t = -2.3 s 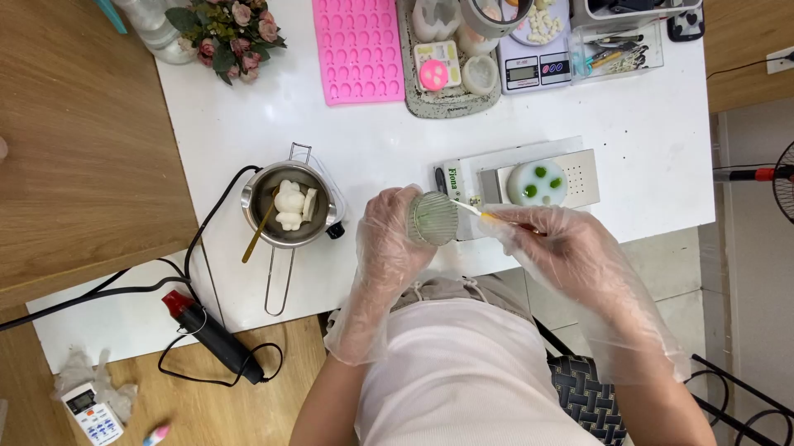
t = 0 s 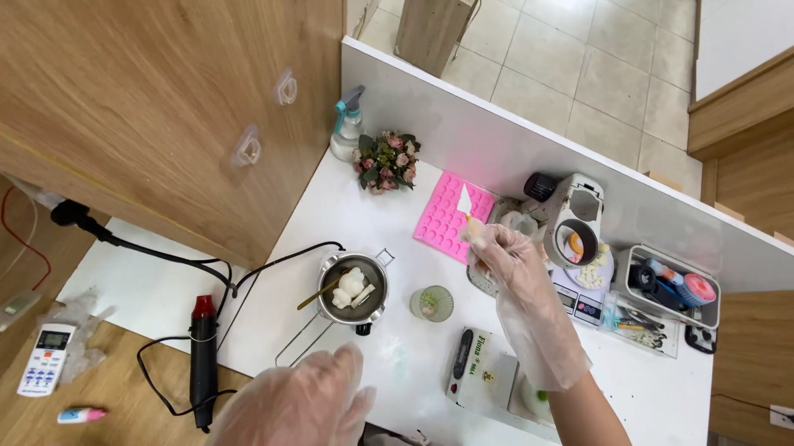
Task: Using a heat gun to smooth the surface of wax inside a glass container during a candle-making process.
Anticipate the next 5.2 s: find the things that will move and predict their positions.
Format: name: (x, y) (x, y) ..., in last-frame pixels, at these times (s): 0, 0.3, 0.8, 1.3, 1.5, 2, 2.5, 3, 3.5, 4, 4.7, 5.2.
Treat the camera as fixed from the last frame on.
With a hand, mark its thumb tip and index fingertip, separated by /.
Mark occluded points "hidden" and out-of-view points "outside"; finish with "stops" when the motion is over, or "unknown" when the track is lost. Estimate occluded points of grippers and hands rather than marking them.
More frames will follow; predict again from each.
ribbed green glass candle jar: (433, 304) (433, 304) (440, 279) (440, 277) (439, 277) (438, 275) (420, 293) stops
small orange-handled spatula: (470, 217) (471, 281) (443, 299) (448, 305) (457, 296) (461, 311) (462, 214) (452, 218) stops
black heat gun with red nozzle: (203, 362) (203, 362) (203, 362) (203, 362) (203, 362) (203, 362) (203, 362) (201, 332) (205, 363) (286, 398) outside outside
left hand: (372, 387)/(343, 370) (446, 340)/(421, 286) (436, 298)/(440, 258) (434, 295)/(438, 257) (437, 294)/(438, 256) (436, 294)/(436, 255) (405, 391)/(399, 349) (225, 352)/(173, 366) (193, 404)/(154, 393) outside/(155, 439) (332, 414)/(256, 404) (316, 344)/(260, 335)
right hand: (477, 237)/(480, 255) (483, 297)/(482, 292) (449, 315)/(448, 302) (458, 326)/(454, 308) (462, 310)/(460, 298) (472, 324)/(469, 317) (474, 227)/(479, 221) (443, 242)/(440, 224) (244, 393)/(204, 380) (285, 415)/(260, 375) outside outside

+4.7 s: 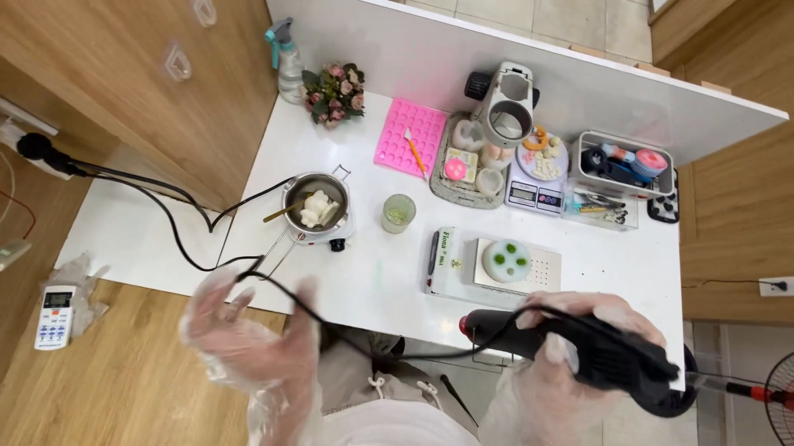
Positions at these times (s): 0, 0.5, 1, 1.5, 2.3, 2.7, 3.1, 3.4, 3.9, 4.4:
ribbed green glass candle jar: (397, 213) (397, 213) (397, 213) (449, 251) (371, 281) (390, 284) (384, 280) (384, 280) (392, 288) (392, 290)
black heat gun with red nozzle: (564, 347) (545, 330) (574, 333) (552, 356) (353, 320) (332, 315) (349, 312) (345, 307) stops
left hand: (325, 287)/(258, 280) (313, 265)/(264, 266) (438, 255)/(394, 217) (456, 278)/(444, 232) (382, 302)/(377, 266) (395, 308)/(394, 273) (391, 314)/(381, 263) (380, 311)/(372, 270) (367, 306)/(372, 279) (360, 300)/(375, 289)
right hand: (541, 333)/(603, 322) (638, 382)/(630, 364) (637, 376)/(681, 381) (614, 413)/(639, 421) (336, 362)/(342, 338) (304, 334)/(290, 327) (330, 330)/(315, 315) (325, 333)/(311, 314) (331, 330)/(318, 307) (327, 328)/(316, 303)

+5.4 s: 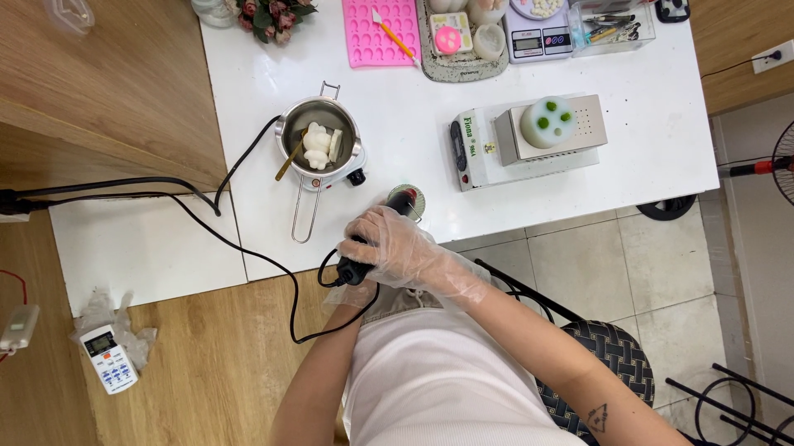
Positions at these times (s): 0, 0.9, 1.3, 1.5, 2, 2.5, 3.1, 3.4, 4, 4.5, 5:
black heat gun with red nozzle: (375, 238) (374, 237) (373, 236) (375, 236) (374, 235) (373, 233) (373, 232) (377, 228) (520, 184) (495, 176) (489, 173)
left hand: (381, 238)/(382, 220) (387, 240)/(380, 224) (365, 225)/(362, 217) (362, 229)/(359, 224) (399, 253)/(386, 224) (396, 248)/(391, 223) (401, 254)/(391, 228) (402, 249)/(390, 220) (404, 226)/(383, 199) (410, 229)/(383, 198) (409, 233)/(379, 194)
right hand: (363, 267)/(342, 249) (360, 268)/(339, 242) (354, 264)/(339, 239) (354, 262)/(340, 238) (360, 262)/(341, 234) (360, 264)/(338, 233) (361, 262)/(340, 229) (360, 248)/(351, 221) (564, 153)/(558, 158) (535, 144)/(534, 146) (524, 140)/(532, 141)

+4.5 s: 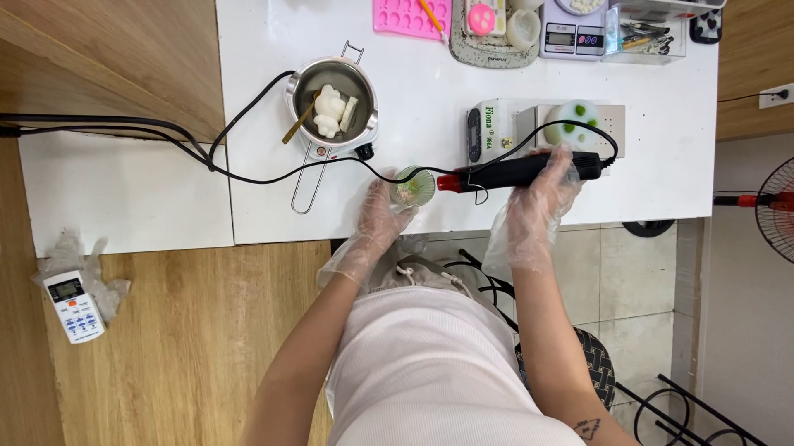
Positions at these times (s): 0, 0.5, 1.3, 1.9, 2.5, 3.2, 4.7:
black heat gun with red nozzle: (519, 171) (513, 167) (510, 145) (501, 147) (453, 157) (464, 167) (458, 138)
left hand: (415, 210)/(394, 172) (414, 213)/(391, 168) (423, 212)/(378, 143) (442, 241)/(346, 193) (347, 219)/(257, 189) (351, 210)/(291, 148) (310, 95)/(323, 97)
right hand: (568, 146)/(565, 147) (559, 139)/(564, 141) (552, 115)/(559, 120) (513, 116)/(534, 112) (439, 135)/(464, 117) (456, 149)/(478, 138) (462, 124)/(478, 114)

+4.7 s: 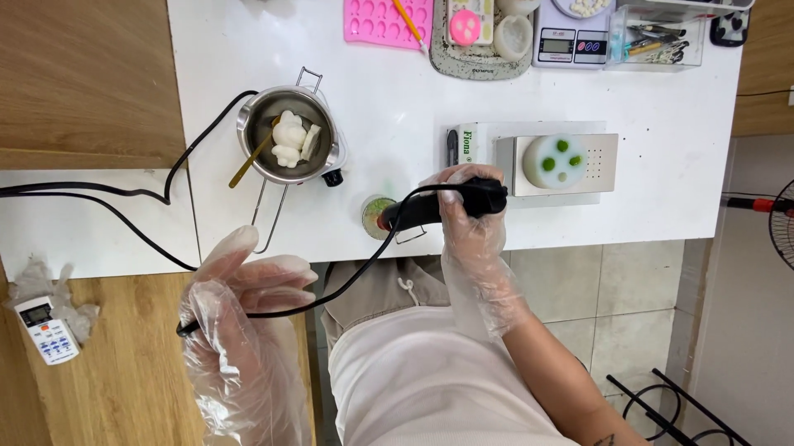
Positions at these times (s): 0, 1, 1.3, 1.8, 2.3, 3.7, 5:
left hand: (206, 286)/(247, 236) (238, 213)/(274, 182) (236, 209)/(275, 183) (247, 216)/(281, 190) (256, 212)/(287, 188) stops
right hand: (442, 190)/(461, 176) (449, 173)/(465, 161) (449, 174)/(466, 163) (451, 176)/(468, 165) (450, 177)/(467, 167) (448, 174)/(463, 166) (447, 169)/(458, 157)

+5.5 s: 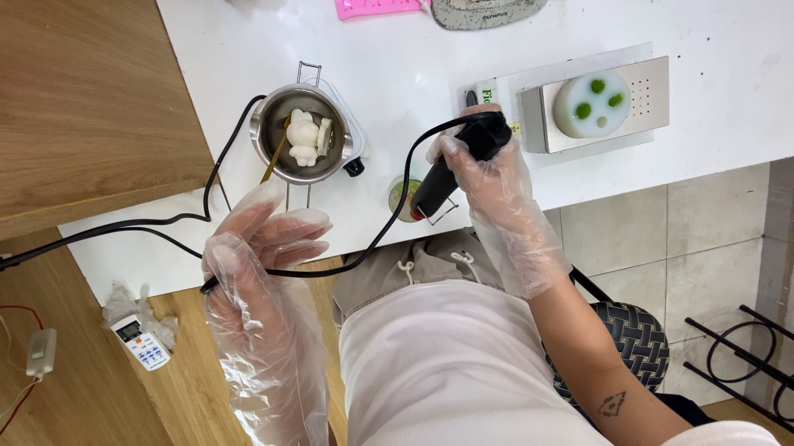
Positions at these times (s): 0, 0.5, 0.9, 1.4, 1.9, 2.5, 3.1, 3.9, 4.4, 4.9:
black heat gun with red nozzle: (453, 166) (454, 166) (453, 166) (453, 165) (443, 164) (436, 161) (439, 156) (433, 156) (458, 173) (462, 187)
left hand: (219, 241)/(269, 198) (213, 244)/(266, 199) (212, 252)/(266, 204) (199, 278)/(257, 214) (185, 298)/(246, 227) (190, 269)/(252, 218) (238, 216)/(281, 186) (230, 226)/(274, 192) (247, 246)/(295, 203) (252, 281)/(304, 215)
right hand: (443, 139)/(459, 123) (440, 141)/(456, 123) (440, 141)/(455, 122) (439, 139)/(455, 121) (428, 138)/(445, 120) (426, 134)/(438, 118) (421, 141)/(434, 123) (416, 143)/(433, 124) (474, 151)/(493, 138) (486, 165)/(499, 155)

